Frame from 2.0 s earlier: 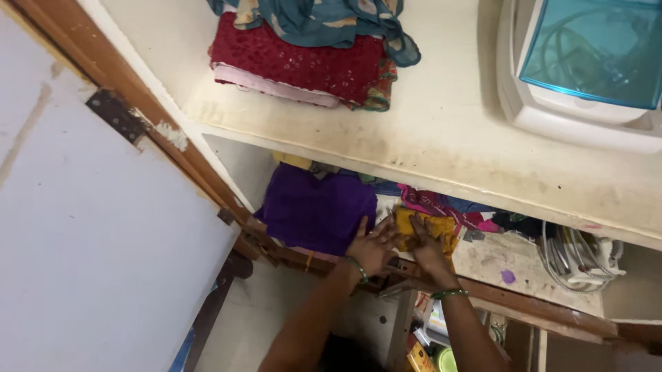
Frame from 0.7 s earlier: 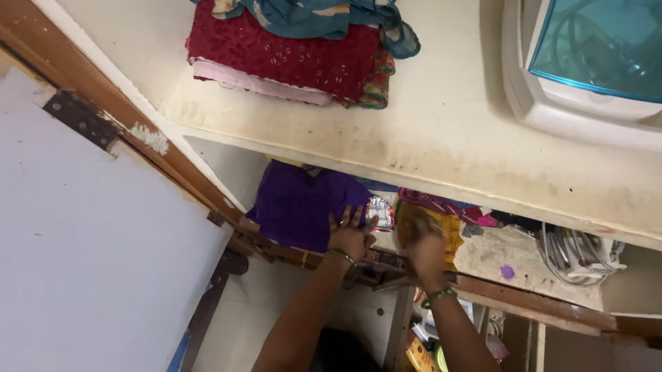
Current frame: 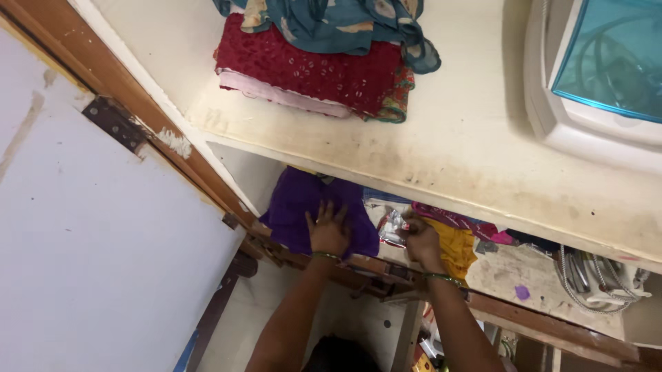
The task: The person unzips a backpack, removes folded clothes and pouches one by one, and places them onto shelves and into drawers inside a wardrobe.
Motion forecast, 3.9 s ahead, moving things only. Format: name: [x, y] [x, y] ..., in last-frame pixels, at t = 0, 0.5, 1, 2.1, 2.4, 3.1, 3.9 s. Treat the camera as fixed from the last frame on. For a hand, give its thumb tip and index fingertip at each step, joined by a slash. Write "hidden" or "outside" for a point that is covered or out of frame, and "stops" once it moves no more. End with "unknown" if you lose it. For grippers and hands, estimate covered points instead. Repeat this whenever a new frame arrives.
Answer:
silver and red foil packet: [394, 227] [397, 224] [464, 267] hidden hidden hidden hidden
left hand: [349, 224]/[344, 201] [354, 232]/[324, 198] [420, 275]/[411, 249] outside outside outside outside
right hand: [397, 232]/[404, 220] [407, 224]/[409, 220] [473, 266]/[471, 266] outside outside outside outside

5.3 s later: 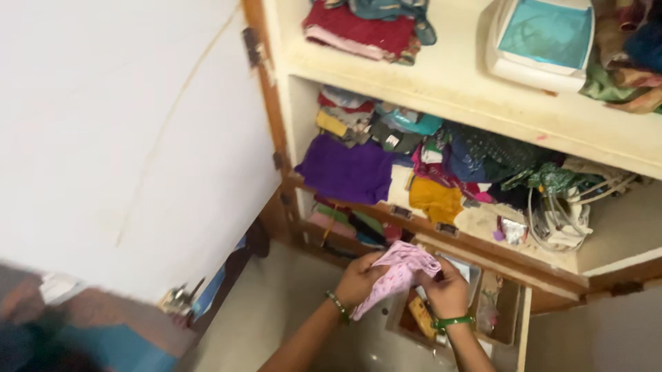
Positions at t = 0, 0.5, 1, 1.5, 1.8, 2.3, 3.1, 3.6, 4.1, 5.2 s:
pink patterned folded cloth: [398, 271] [420, 152] [416, 141] hidden hidden hidden hidden [433, 129] hidden hidden
teal diaper pack: [412, 122] [413, 133] [413, 143] [414, 153] [401, 140] hidden hidden hidden hidden hidden
white diaper: hidden hidden [359, 149] [375, 176] [362, 157] [341, 133] hidden hidden hidden hidden
left hand: [387, 269]/[391, 258] [385, 120]/[385, 114] [411, 142]/[412, 138] [415, 180]/[419, 175] [383, 170]/[385, 159] [370, 122]/[359, 116] [348, 79]/[341, 72] [387, 104]/[387, 91] [384, 94]/[383, 81] [392, 103]/[392, 91]
right hand: [418, 275]/[428, 260] [433, 166]/[434, 158] [449, 146]/[431, 145] [443, 151]/[429, 155] unknown

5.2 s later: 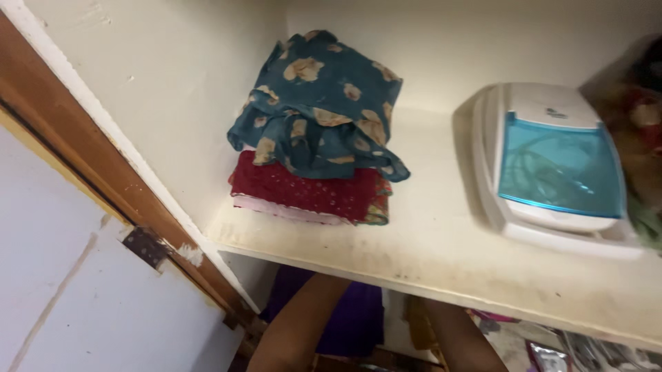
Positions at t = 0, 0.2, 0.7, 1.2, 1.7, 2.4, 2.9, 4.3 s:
left hand: [375, 238]/[373, 220] [382, 257]/[380, 237] outside outside outside outside outside unknown
right hand: [398, 242]/[405, 232] [400, 263]/[407, 252] [385, 367]/[381, 357] outside outside outside outside outside

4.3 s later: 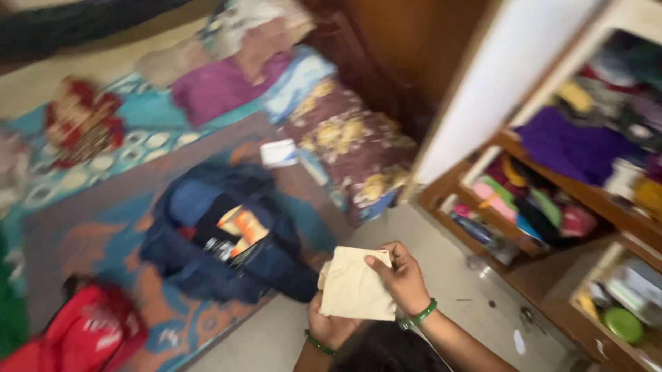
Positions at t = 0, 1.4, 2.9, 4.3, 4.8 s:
cream folded cloth: [358, 284] outside hidden hidden hidden
left hand: [325, 289]/[352, 265] [644, 198]/[645, 208] [616, 147]/[604, 144] [331, 296]/[326, 290] [301, 315]/[295, 309]
right hand: [368, 260]/[374, 255] outside [633, 139]/[635, 128] [322, 285]/[314, 278] [271, 262]/[271, 253]

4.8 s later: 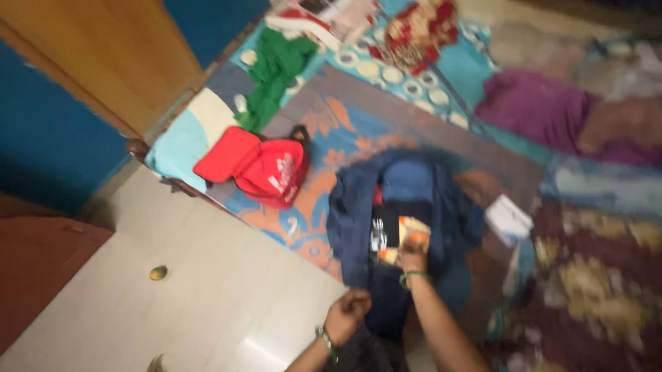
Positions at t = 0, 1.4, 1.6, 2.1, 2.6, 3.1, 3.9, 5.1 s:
black printed folded T-shirt: [386, 227] [452, 317] outside outside outside outside hidden hidden
left hand: [365, 302]/[367, 293] [438, 315]/[449, 298] outside/[488, 348] outside outside outside outside outside
right hand: [397, 244]/[405, 239] [438, 328]/[457, 317] outside/[492, 366] outside outside outside outside outside

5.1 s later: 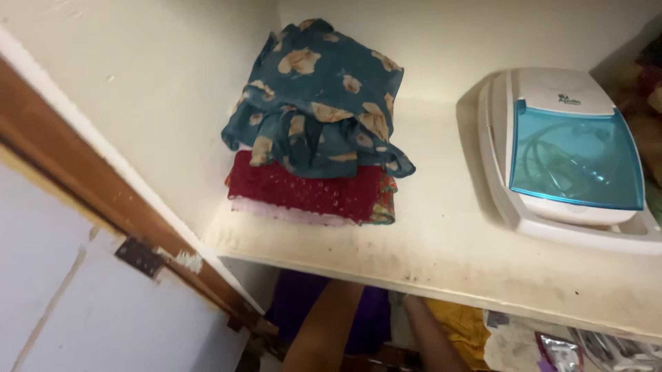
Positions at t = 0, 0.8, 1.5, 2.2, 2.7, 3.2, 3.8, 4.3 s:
left hand: [384, 236]/[375, 222] [369, 299]/[355, 275] outside outside outside outside outside unknown
right hand: [388, 260]/[398, 248] [391, 245]/[420, 228] outside/[397, 360] outside outside outside outside outside

